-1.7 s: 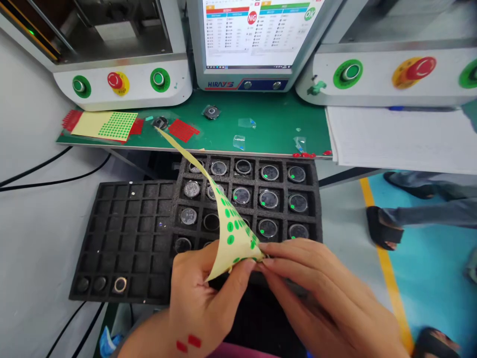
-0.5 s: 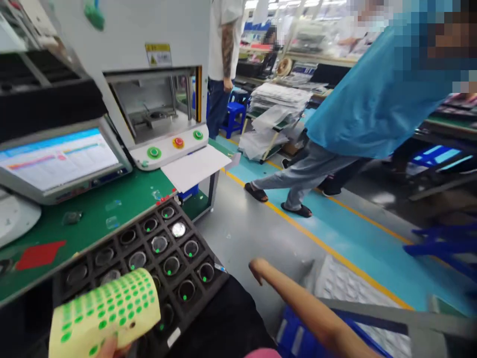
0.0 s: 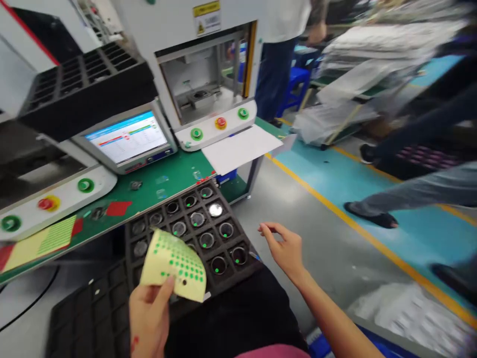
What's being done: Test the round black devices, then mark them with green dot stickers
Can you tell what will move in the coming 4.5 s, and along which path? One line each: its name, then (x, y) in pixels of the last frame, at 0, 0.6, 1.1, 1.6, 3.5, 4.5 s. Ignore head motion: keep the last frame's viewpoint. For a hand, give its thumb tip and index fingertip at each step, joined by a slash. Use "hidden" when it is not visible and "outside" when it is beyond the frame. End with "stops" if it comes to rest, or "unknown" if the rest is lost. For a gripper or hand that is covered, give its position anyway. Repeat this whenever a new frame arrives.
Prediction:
yellow sheet of green dot stickers: (175, 265) (198, 283) (188, 290) (183, 278) (235, 215) (213, 210)
left hand: (180, 276)/(173, 277) (192, 279)/(192, 281) (190, 291)/(191, 303) (184, 291)/(189, 298) unknown
right hand: (260, 226)/(258, 232) (203, 245)/(206, 250) (200, 272)/(192, 277) (203, 275)/(193, 283) (251, 215)/(241, 216) (227, 230)/(221, 230)

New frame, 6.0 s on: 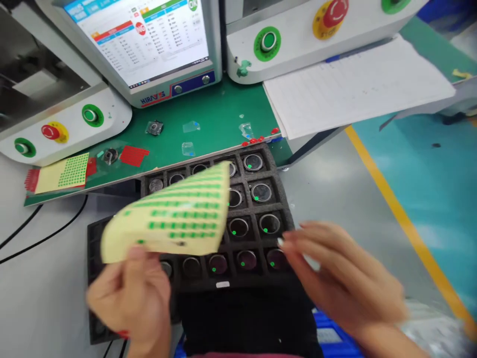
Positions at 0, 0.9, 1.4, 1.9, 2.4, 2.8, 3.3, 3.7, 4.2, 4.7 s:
yellow sheet of green dot stickers: hidden (139, 220) (143, 222) (152, 220) (153, 217) (153, 217) (155, 216) (143, 221) (125, 225) (124, 235)
right hand: (282, 240)/(274, 243) (199, 179)/(200, 183) (161, 232)/(153, 237) (174, 244)/(160, 245) (172, 241)/(160, 244) (175, 240)/(159, 244) (185, 243)/(167, 247) (170, 215)/(168, 221) (177, 191)/(179, 195) (139, 231)/(130, 238)

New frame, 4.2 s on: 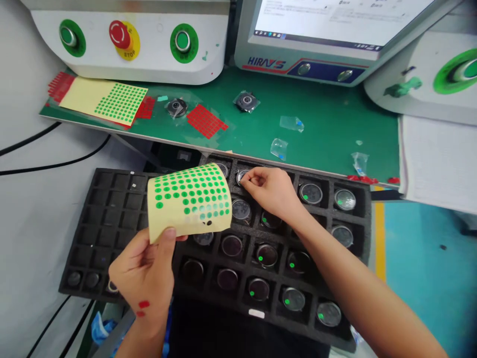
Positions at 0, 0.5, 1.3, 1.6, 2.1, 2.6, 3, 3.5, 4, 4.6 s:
yellow sheet of green dot stickers: (189, 201) (217, 227) (243, 268) (267, 242) (274, 248) (274, 248) (275, 258) stops
left hand: (172, 224)/(170, 224) (213, 255)/(212, 252) (252, 286)/(253, 296) (267, 296)/(267, 314) (274, 306)/(272, 323) (274, 302)/(268, 328) (272, 301)/(270, 324) (278, 302)/(271, 343) (279, 307)/(270, 340) (276, 302)/(268, 327)
right hand: (245, 182)/(244, 188) (265, 243)/(261, 252) (283, 305)/(269, 307) (290, 320)/(269, 315) (306, 344)/(272, 324) outside/(274, 326) outside/(272, 330) outside/(273, 332) outside/(273, 331) outside/(274, 326)

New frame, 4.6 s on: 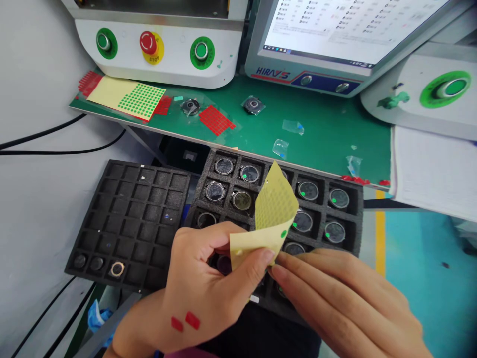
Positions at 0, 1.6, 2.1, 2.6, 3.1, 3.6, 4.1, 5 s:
yellow sheet of green dot stickers: (270, 221) (136, 217) (160, 219) (276, 248) (447, 290) (393, 310) (368, 286) (361, 296)
left hand: (269, 249)/(261, 271) (130, 206)/(108, 199) (155, 215)/(133, 204) unknown
right hand: (309, 302)/(265, 270) (242, 203)/(246, 212) (238, 199)/(236, 203) (263, 261)/(259, 270) outside/(419, 307) outside outside/(399, 346) outside

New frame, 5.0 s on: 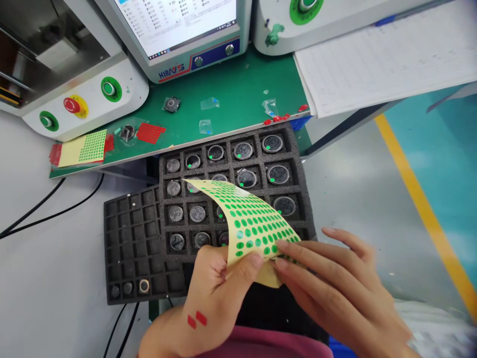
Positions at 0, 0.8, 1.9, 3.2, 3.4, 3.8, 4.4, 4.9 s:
yellow sheet of green dot stickers: (250, 224) (97, 244) (134, 242) (144, 246) (146, 245) (148, 244) (146, 239) (150, 242)
left hand: (262, 251)/(266, 284) (82, 246)/(88, 250) (155, 253)/(151, 247) (151, 252)/(151, 268) (152, 251)/(154, 265) (154, 253)/(155, 265) (153, 251)/(155, 265) (155, 250)/(157, 261)
right hand: (288, 269)/(273, 264) (199, 218)/(199, 226) (155, 247)/(147, 250) (164, 254)/(156, 259) (166, 256)/(157, 259) (167, 253)/(159, 260) (166, 254)/(158, 260) (167, 258)/(163, 264)

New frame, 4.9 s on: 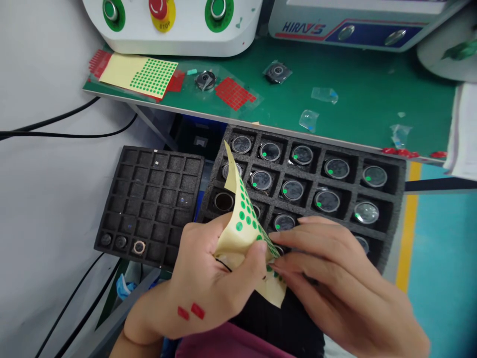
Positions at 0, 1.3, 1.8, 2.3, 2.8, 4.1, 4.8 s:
yellow sheet of green dot stickers: (244, 227) hidden (240, 217) (251, 221) (253, 232) (349, 299) (349, 319)
right hand: (289, 265)/(276, 270) (249, 236)/(251, 242) (282, 260)/(275, 263) (284, 257)/(274, 259) (294, 273)/(281, 280) (336, 267)/(323, 251) (441, 312)/(393, 293)

